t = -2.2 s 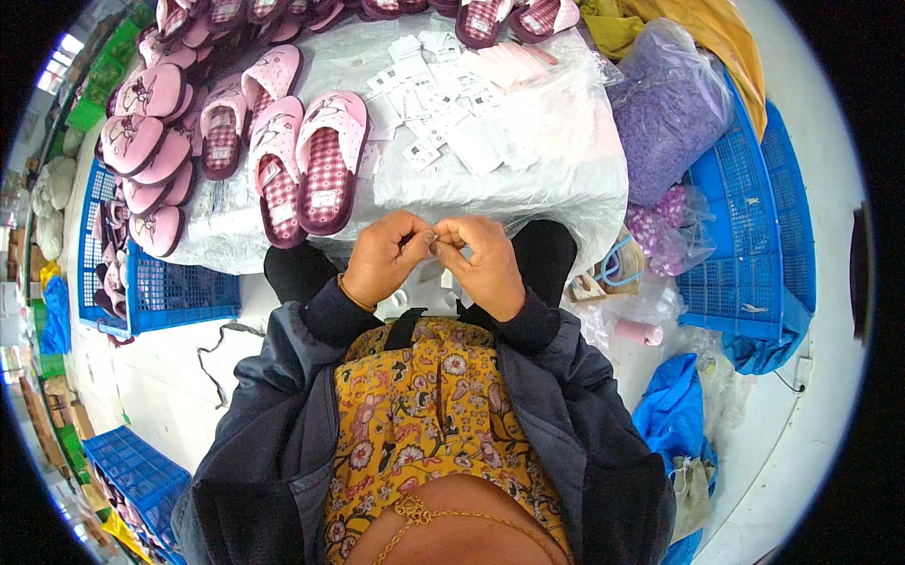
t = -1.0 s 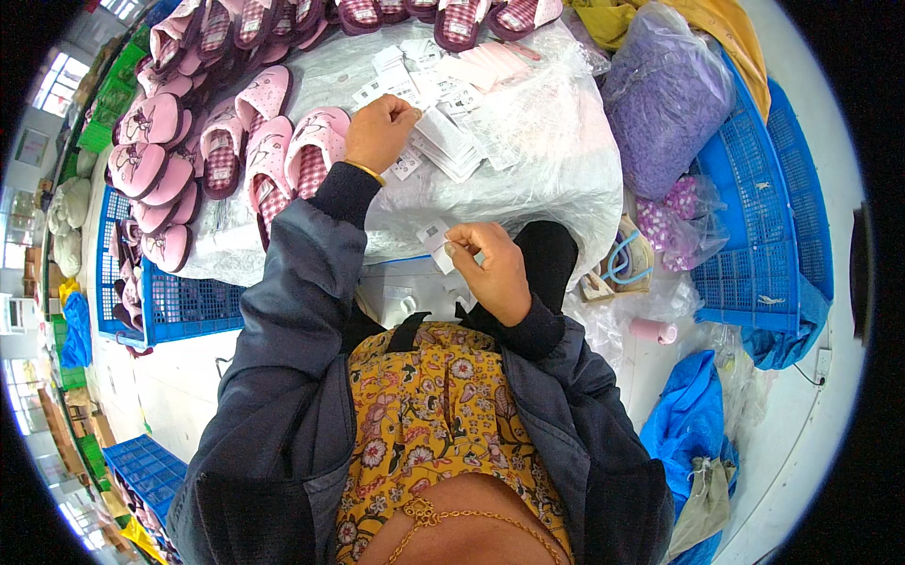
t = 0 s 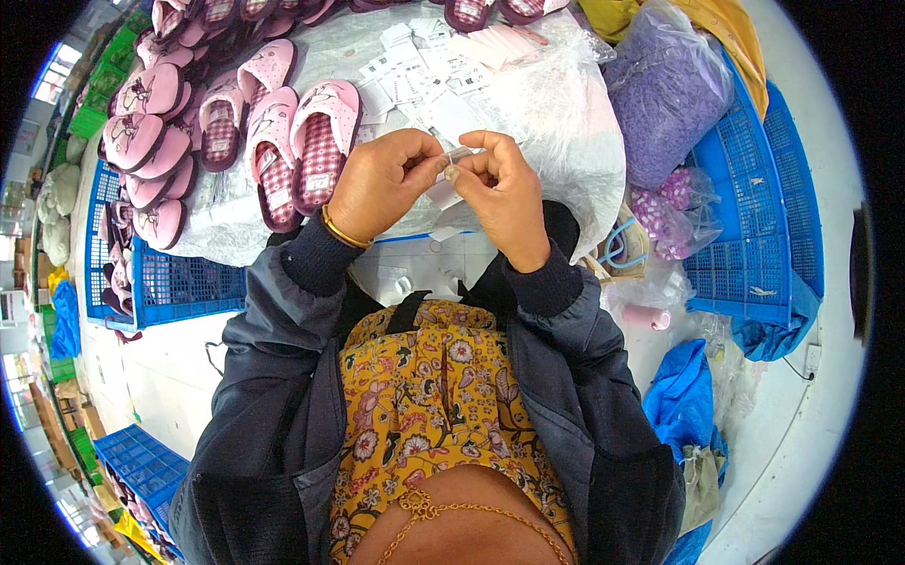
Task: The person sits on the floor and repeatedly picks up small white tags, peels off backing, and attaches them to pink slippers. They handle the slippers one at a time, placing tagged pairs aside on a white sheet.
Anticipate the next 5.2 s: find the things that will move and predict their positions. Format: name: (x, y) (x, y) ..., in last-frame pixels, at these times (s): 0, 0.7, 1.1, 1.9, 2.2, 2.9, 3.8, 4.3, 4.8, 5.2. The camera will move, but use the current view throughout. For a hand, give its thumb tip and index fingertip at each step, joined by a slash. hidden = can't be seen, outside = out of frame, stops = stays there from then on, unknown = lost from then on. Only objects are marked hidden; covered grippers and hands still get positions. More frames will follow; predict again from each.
pink slipper with cartoon print: (274, 158) (274, 158) (274, 158) (274, 158) (274, 158) (274, 158) (274, 158) (283, 180) (312, 174) (317, 171)
pink slipper with cartoon print: (324, 145) (324, 145) (324, 145) (324, 145) (324, 145) (324, 145) (324, 145) (330, 147) (347, 129) (348, 120)
white printed tag on string: (444, 195) (435, 224) (447, 215) (449, 194) (454, 201) (453, 229) (413, 213) (358, 269) (350, 228) (355, 242)
white paper tag: (452, 155) (432, 209) hidden hidden hidden hidden hidden hidden hidden hidden
small white QR code tag: (413, 135) (413, 135) (414, 133) (445, 147) (452, 156) (449, 210) hidden hidden hidden hidden
needle with thread: (451, 165) (439, 194) (445, 201) (453, 173) (456, 180) (451, 206) (434, 221) (438, 290) (343, 122) (349, 142)
left hand: (438, 165)/(433, 156) (427, 196)/(422, 196) (406, 142)/(399, 124) (429, 149)/(426, 146) (432, 156)/(432, 154) (435, 192)/(439, 198) (344, 180)/(348, 164) (293, 149)/(307, 136) (322, 139)/(338, 118) (328, 130)/(334, 122)
right hand: (452, 173)/(465, 145) (455, 212)/(463, 191) (451, 207)/(450, 197) (454, 181)/(463, 159) (458, 184)/(462, 164) (451, 212)/(455, 202) (432, 223)/(433, 214) (430, 300)/(437, 294) (344, 121)/(344, 120) (349, 142)/(358, 126)

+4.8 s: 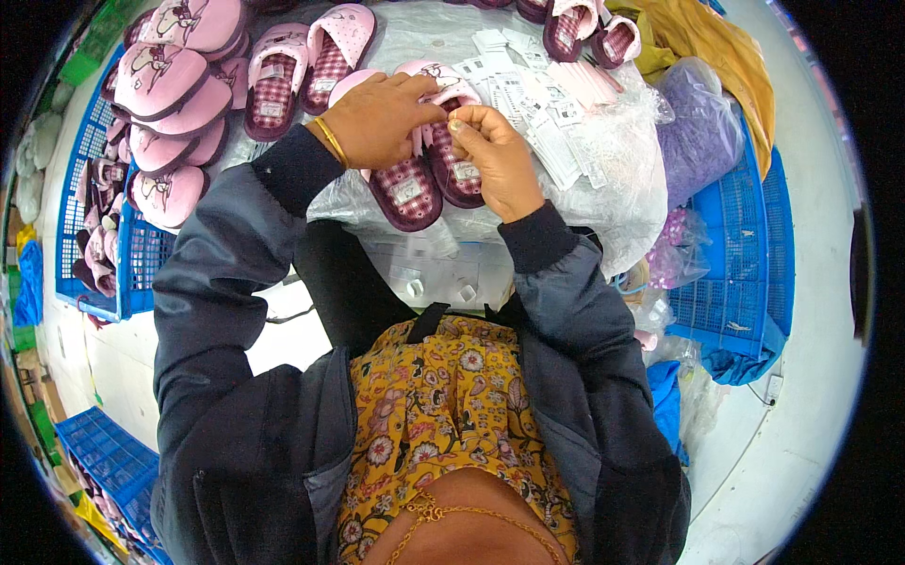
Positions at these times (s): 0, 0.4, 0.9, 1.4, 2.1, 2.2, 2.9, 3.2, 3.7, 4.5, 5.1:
pink slipper with cartoon print: (445, 130) (442, 119) (440, 114) (440, 112) (441, 120) stops
needle with thread: (451, 123) (436, 143) (432, 139) (429, 134) (439, 122) (430, 137) (415, 136) (413, 137) hidden hidden hidden
left hand: (411, 133)/(435, 114) (413, 123)/(418, 115) (412, 125)/(425, 119) (420, 122)/(421, 117) (398, 123)/(403, 114) (387, 147)/(399, 137) (398, 152)/(410, 126) (398, 151)/(410, 127) (399, 145)/(407, 128) (395, 124)/(407, 108) (390, 116)/(384, 105)
right hand: (455, 123)/(451, 120) (438, 143)/(448, 128) (437, 148)/(445, 132) (437, 137)/(445, 125) (438, 129)/(437, 122) (431, 141)/(433, 125) (424, 163)/(422, 139) (422, 159)/(421, 136) (417, 146)/(413, 135) (433, 154)/(447, 139) (430, 220)/(447, 212)

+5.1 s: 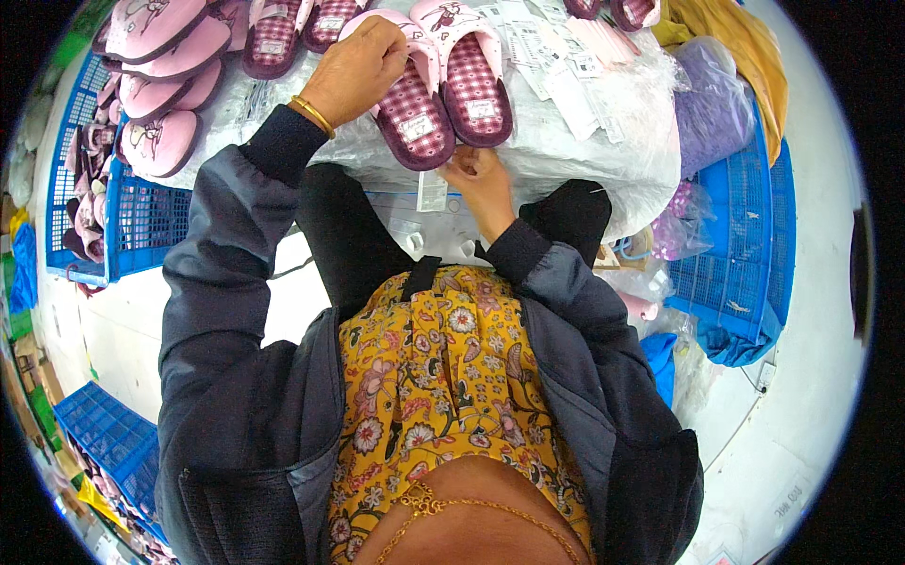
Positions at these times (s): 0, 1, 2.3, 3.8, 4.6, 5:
pink slipper with cartoon print: (402, 99) (401, 99) (388, 64) stops
left hand: (401, 54)/(395, 42) (405, 55)/(399, 48) (456, 89)/(462, 80) (465, 96)/(464, 87) (462, 101)/(457, 92) (465, 102)/(464, 95)
right hand: (438, 166)/(455, 159) (540, 135)/(542, 124) (488, 101)/(497, 96) (482, 106)/(485, 97) (484, 110)/(484, 102) (477, 112)/(486, 107)

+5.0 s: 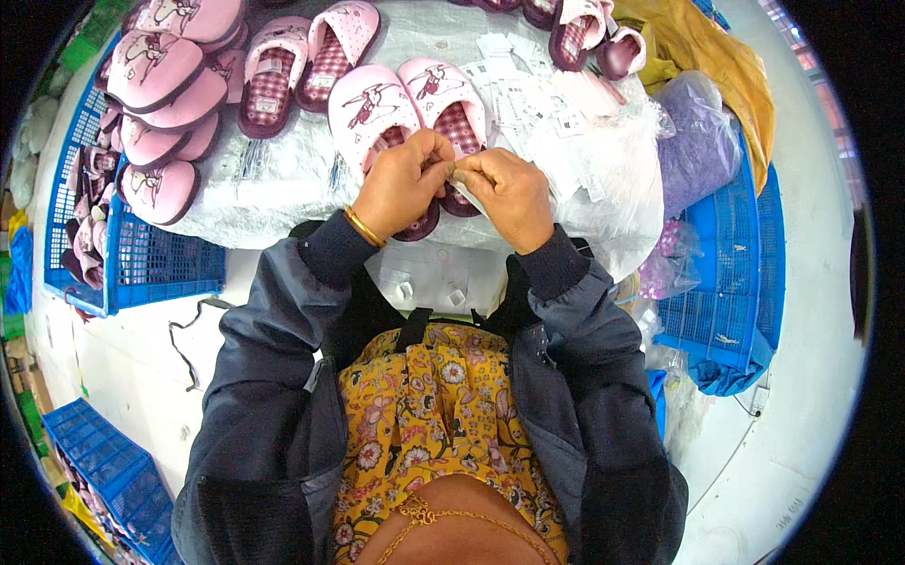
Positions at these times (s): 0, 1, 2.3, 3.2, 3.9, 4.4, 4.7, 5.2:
pink slipper with cartoon print: (379, 136) outside hidden hidden hidden hidden hidden hidden
pink slipper with cartoon print: (447, 124) outside hidden hidden hidden hidden hidden hidden
pink dotted slipper with plaid insole: (271, 78) (271, 78) (346, 101) (356, 112) (356, 135) stops
pink dotted slipper with plaid insole: (334, 55) (334, 55) (417, 136) stops
pale pink paper tag: hidden hidden hidden hidden hidden (585, 157) (633, 197) (619, 194)
left hand: (449, 168)/(448, 161) (343, 135)/(335, 127) (397, 103)/(373, 89) (373, 147)/(357, 120) (504, 139)/(499, 137) (569, 132)/(570, 148) (638, 185)/(626, 190) (625, 186)/(608, 187)

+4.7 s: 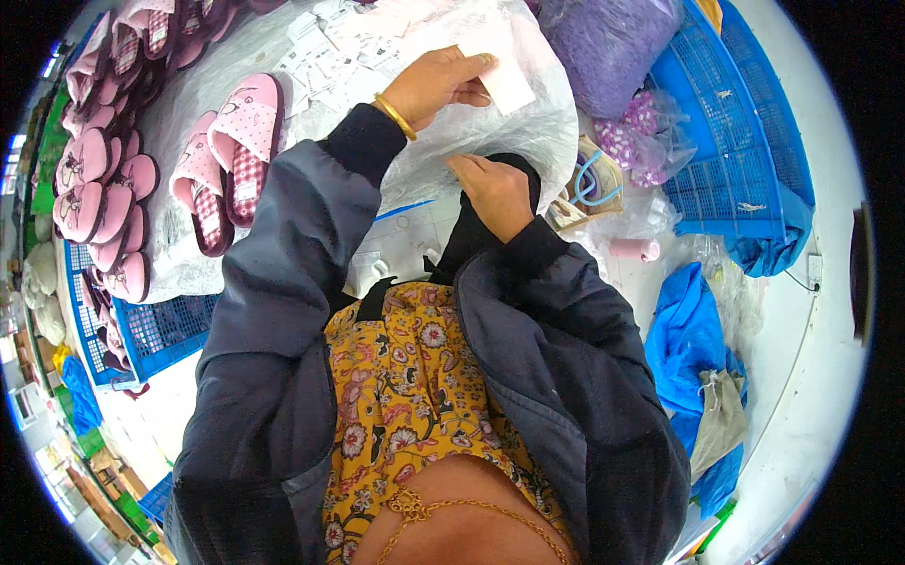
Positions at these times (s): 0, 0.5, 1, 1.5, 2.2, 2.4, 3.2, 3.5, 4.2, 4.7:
pale pink paper tag: (499, 76) (495, 82) (489, 86) (469, 131) (470, 136) (475, 141) (435, 213) (423, 227) (403, 253) (411, 239)
needle with thread: hidden (466, 163) (480, 186) (486, 132) (476, 141) (477, 145) (445, 198) (422, 188) (426, 176) (425, 179)
left hand: (490, 60)/(494, 74) (490, 70)/(483, 82) (480, 67)/(472, 83) (462, 131)/(465, 122) (464, 151)/(465, 145) (463, 157)/(463, 142) (441, 193)/(439, 196) (408, 183)/(405, 182) (338, 99)/(328, 58) (317, 96)/(313, 96)
right hand: (463, 173)/(452, 158) (482, 185)/(476, 166) (483, 199)/(481, 182) (487, 135)/(499, 106) (479, 147)/(481, 130) (478, 151)/(482, 135) (447, 205)/(451, 187) (422, 197)/(426, 179) (426, 184)/(426, 164) (426, 187)/(426, 169)

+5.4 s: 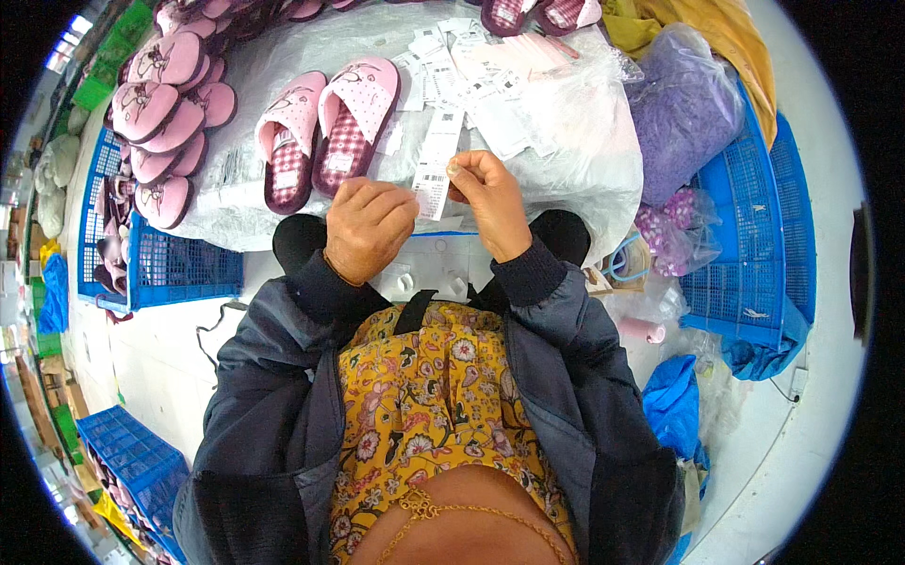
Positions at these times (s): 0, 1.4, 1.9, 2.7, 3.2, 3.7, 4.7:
pale pink paper tag: hidden hidden hidden (457, 263) (453, 267) (469, 257) (496, 256)
long white printed tag: (437, 164) (422, 236) (423, 229) (413, 256) (435, 235) (457, 215) (458, 207)
white paper tag: hidden hidden hidden hidden hidden (501, 129) (470, 117)
needle with thread: (451, 165) (445, 211) (446, 216) (439, 231) (442, 232) (470, 210) (484, 188)
left hand: (406, 217)/(412, 205) (422, 214)/(413, 196) (426, 208)/(424, 204) (429, 224)/(433, 232) (428, 216)/(425, 215) (472, 121)/(463, 103) (437, 119)/(435, 105)
right hand: (451, 168)/(450, 168) (449, 213)/(450, 204) (447, 219)/(452, 199) (443, 236)/(446, 227) (450, 234)/(454, 220) (471, 217)/(471, 206) (486, 193)/(495, 171)

